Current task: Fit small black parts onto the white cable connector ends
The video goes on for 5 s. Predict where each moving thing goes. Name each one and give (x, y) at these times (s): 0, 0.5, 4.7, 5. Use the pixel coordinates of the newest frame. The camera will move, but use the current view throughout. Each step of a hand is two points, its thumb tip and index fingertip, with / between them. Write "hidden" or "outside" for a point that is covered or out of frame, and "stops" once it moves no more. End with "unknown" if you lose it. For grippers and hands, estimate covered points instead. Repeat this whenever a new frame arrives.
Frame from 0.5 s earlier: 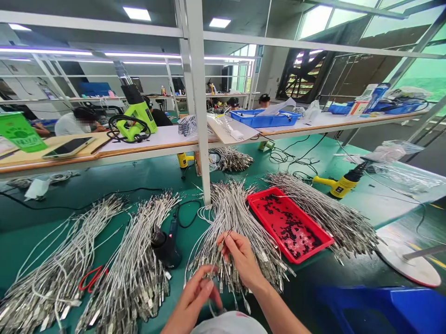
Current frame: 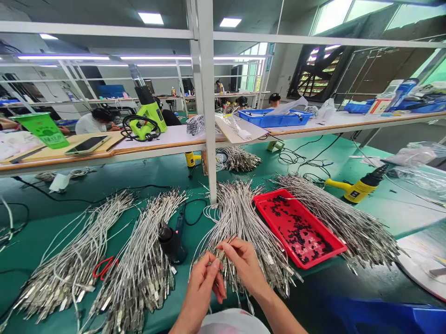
left hand: (220, 258)/(221, 273) (224, 262)/(227, 257) unknown

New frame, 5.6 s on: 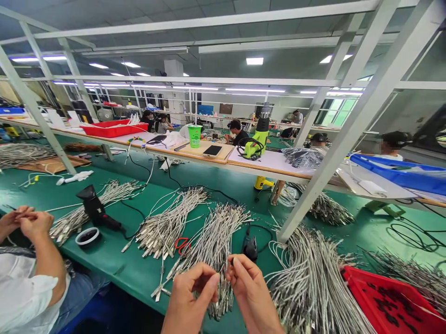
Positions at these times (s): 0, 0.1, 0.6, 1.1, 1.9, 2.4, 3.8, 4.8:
small black sleeve: (229, 263) (229, 262) (227, 266) (228, 266) (226, 267) (226, 272) (227, 272) (221, 274)
right hand: (236, 258)/(228, 260) (236, 259)/(229, 259) (232, 262)/(227, 261) (233, 263)/(227, 260) (231, 262)/(225, 261) (232, 260)/(227, 270) (228, 265)/(228, 271) (222, 270)/(221, 283)

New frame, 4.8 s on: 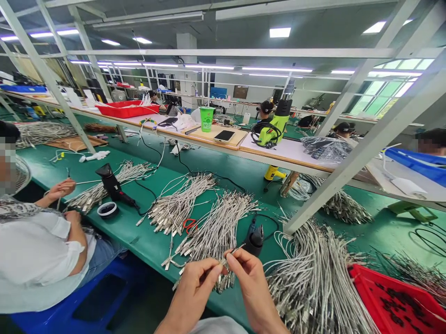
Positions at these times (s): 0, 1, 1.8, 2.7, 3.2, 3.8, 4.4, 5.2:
white cable with connector: (221, 265) (202, 268) (257, 241) (260, 229) stops
small black sleeve: (227, 257) (210, 261) (264, 244) (267, 231) stops
left hand: (225, 265)/(227, 282) (200, 269)/(205, 278) (254, 240)/(250, 246) (262, 227)/(254, 236) (261, 222)/(256, 232) (259, 223)/(257, 230) (259, 225)/(258, 230) (260, 225)/(254, 232)
right hand: (228, 254)/(226, 265) (248, 255)/(246, 255) (278, 256)/(273, 240) (279, 233)/(275, 236) (277, 232)/(273, 233) stops

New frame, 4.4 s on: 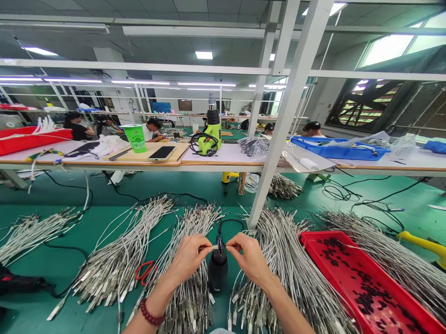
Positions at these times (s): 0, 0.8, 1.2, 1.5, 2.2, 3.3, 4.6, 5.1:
left hand: (213, 247)/(214, 253) (213, 247)/(210, 257) (214, 248)/(210, 258) (213, 247)/(206, 260) (213, 249)/(211, 255) stops

